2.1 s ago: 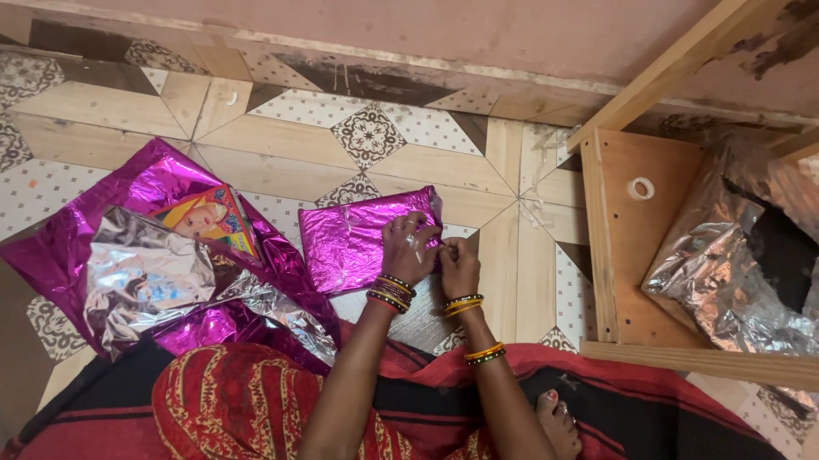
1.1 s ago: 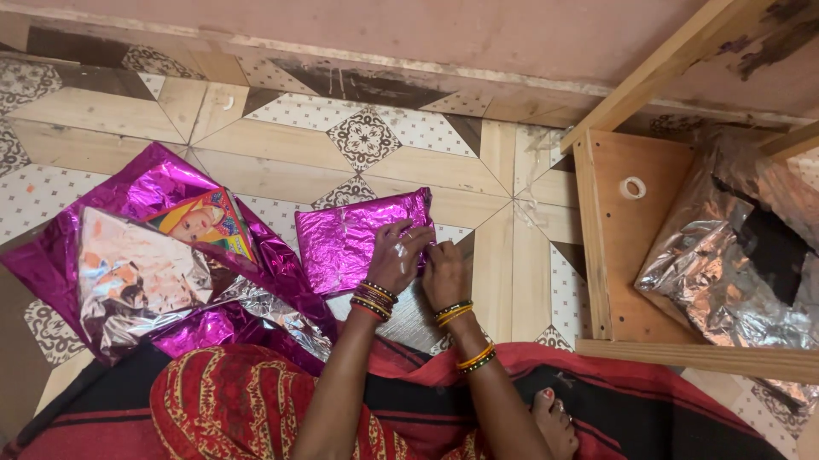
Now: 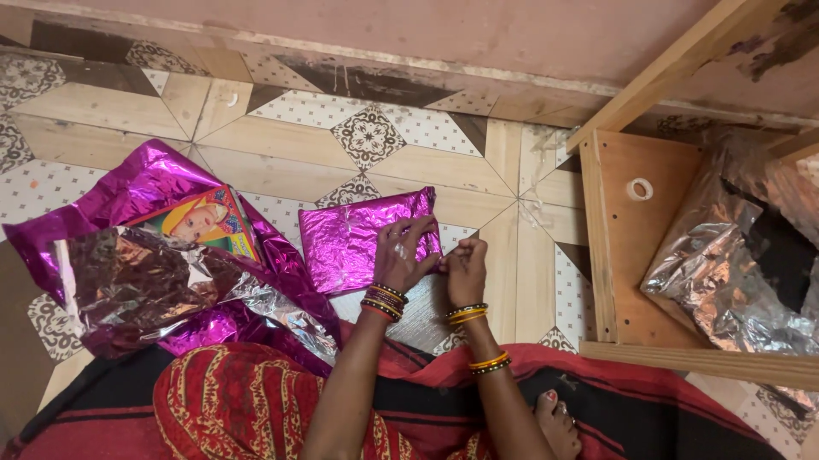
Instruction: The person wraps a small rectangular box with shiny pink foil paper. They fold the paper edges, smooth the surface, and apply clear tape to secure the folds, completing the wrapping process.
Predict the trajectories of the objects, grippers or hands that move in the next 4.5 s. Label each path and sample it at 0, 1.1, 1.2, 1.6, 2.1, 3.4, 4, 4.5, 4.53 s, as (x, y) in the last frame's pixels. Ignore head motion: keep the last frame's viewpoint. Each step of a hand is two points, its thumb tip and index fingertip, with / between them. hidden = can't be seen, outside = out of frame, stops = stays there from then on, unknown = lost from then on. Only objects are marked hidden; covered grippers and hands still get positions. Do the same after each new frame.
left hand: (439, 256)/(428, 215) (430, 261)/(421, 245) (431, 259)/(421, 240) (434, 259)/(425, 242) (433, 257)/(433, 233) (431, 259)/(428, 221) (436, 257)/(431, 234) (435, 255)/(429, 226) (435, 255)/(428, 224)
right hand: (452, 255)/(459, 244) (436, 244)/(440, 246) (436, 244)/(441, 245) (442, 241)/(442, 244) (439, 246)/(437, 246) (435, 239)/(438, 239) (441, 237)/(440, 240) stops

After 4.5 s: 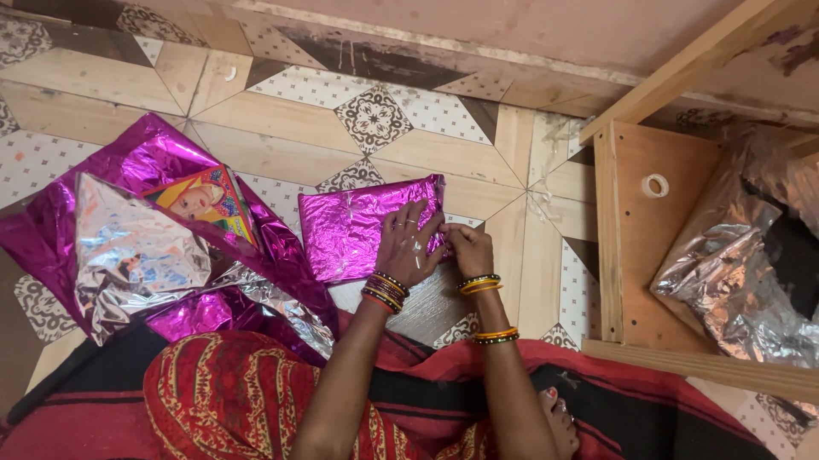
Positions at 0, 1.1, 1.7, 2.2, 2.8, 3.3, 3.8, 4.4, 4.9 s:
right hand: (451, 230)/(442, 228) (447, 244)/(446, 235) (449, 246)/(440, 235) (427, 255)/(428, 254) (453, 242)/(448, 245) (446, 237)/(446, 242) (439, 238)/(449, 237) (453, 196)/(451, 200) (436, 188)/(448, 180)

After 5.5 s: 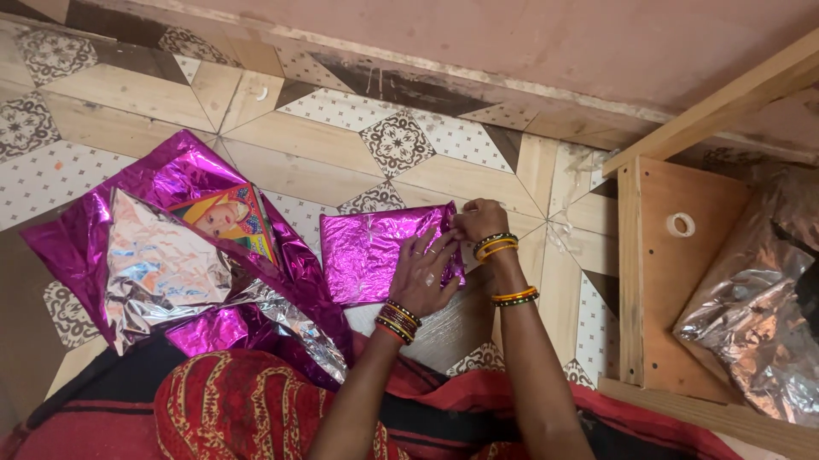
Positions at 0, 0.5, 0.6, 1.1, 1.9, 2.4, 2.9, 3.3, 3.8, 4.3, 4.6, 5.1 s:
box wrapped in shiny pink foil: (392, 254) (392, 260) (393, 261) (389, 261) (391, 264) (392, 262) (392, 258) (393, 258) (388, 260) (382, 255) (383, 262) (377, 293)
left hand: (456, 280)/(452, 243) (459, 287)/(450, 244) (459, 287)/(448, 248) (455, 285)/(451, 251) (458, 290)/(448, 248) (456, 289)/(446, 233) (454, 286)/(445, 231) (452, 268)/(434, 220) (443, 229)/(421, 214) (437, 216)/(419, 199) (388, 217)/(371, 184) (352, 257)/(354, 234)
right hand: (455, 216)/(462, 211) (455, 224)/(458, 221) (463, 227)/(465, 221) (444, 263)/(441, 257) (473, 241)/(472, 241) (453, 247)/(452, 247) (447, 247)/(455, 241) (449, 245)/(457, 238) (434, 288)/(460, 269) (423, 270)/(453, 245) (421, 255)/(450, 210) (375, 287)/(377, 247)

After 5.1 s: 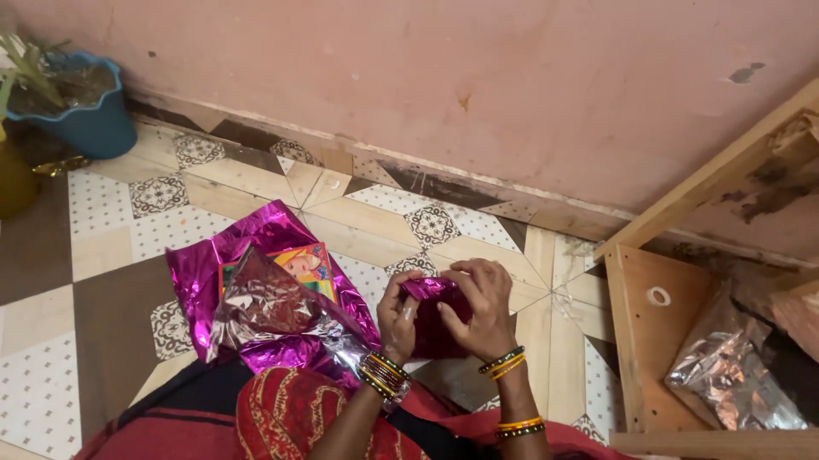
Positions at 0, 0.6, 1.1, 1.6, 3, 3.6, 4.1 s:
left hand: (417, 292)/(419, 276) (406, 296)/(417, 290) (406, 299)/(417, 292) (407, 297)/(416, 292) (417, 292)/(415, 269) stops
right hand: (441, 306)/(446, 275) (436, 308)/(433, 292) (424, 308)/(429, 292) (430, 307)/(431, 299) (445, 320)/(446, 303) (414, 320)/(412, 309) (401, 332)/(406, 329)

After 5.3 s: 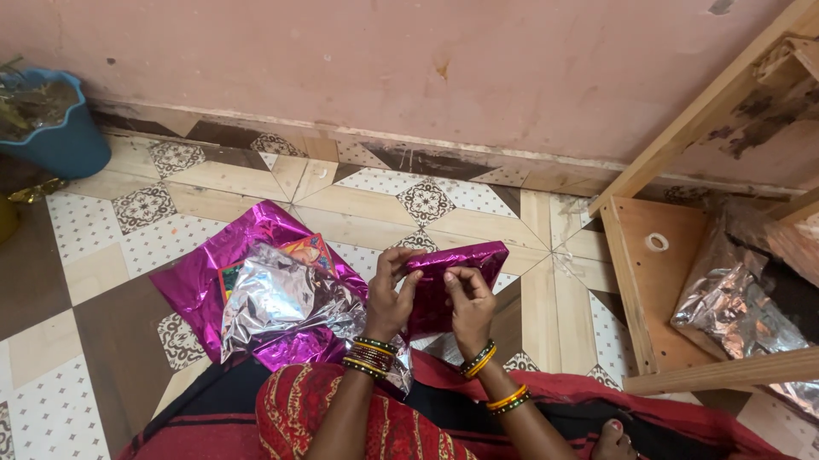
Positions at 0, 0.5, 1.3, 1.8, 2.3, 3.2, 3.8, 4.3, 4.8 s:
left hand: (419, 271)/(409, 249) (421, 274)/(409, 254) (422, 277)/(413, 254) (415, 274)/(406, 254) (421, 277)/(416, 252) (420, 282)/(428, 254) (418, 279)/(427, 271) (420, 281)/(426, 275) (422, 282)/(420, 269)
right hand: (449, 276)/(447, 272) (446, 276)/(456, 275) (515, 260)/(524, 258) (485, 277)/(476, 268) (484, 268)/(502, 240) (430, 286)/(430, 263) (436, 286)/(438, 270) (430, 288)/(441, 274) (435, 282)/(441, 274)

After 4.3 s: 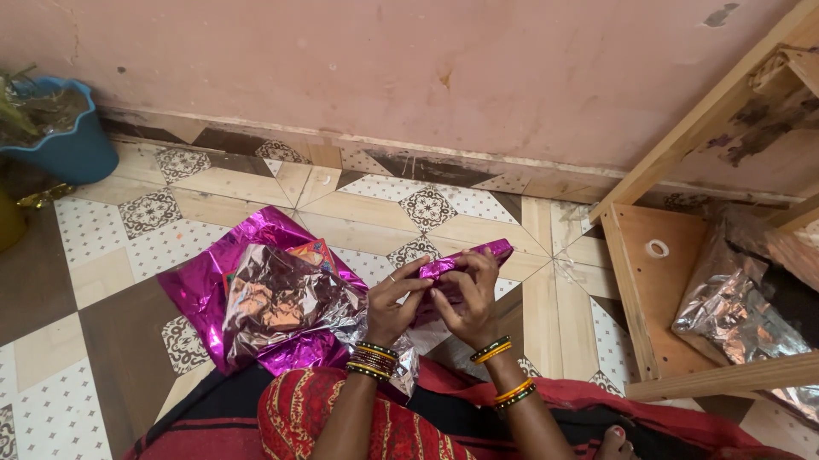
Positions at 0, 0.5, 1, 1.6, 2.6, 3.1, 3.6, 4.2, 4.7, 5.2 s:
left hand: (424, 286)/(430, 279) (427, 286)/(425, 273) (426, 284)/(427, 281) (431, 285)/(421, 278) (429, 275)/(414, 264) (426, 273)/(412, 261) (426, 273)/(413, 263) (424, 277)/(424, 274) (425, 283)/(429, 275) (431, 285)/(430, 280)
right hand: (434, 292)/(446, 279) (439, 286)/(445, 279) (436, 292)/(435, 288) (436, 290)/(437, 288) (420, 325)/(422, 321) (408, 329)/(412, 323) (426, 321)/(426, 323) (445, 286)/(443, 283) (442, 285)/(440, 283) (440, 285)/(447, 282)

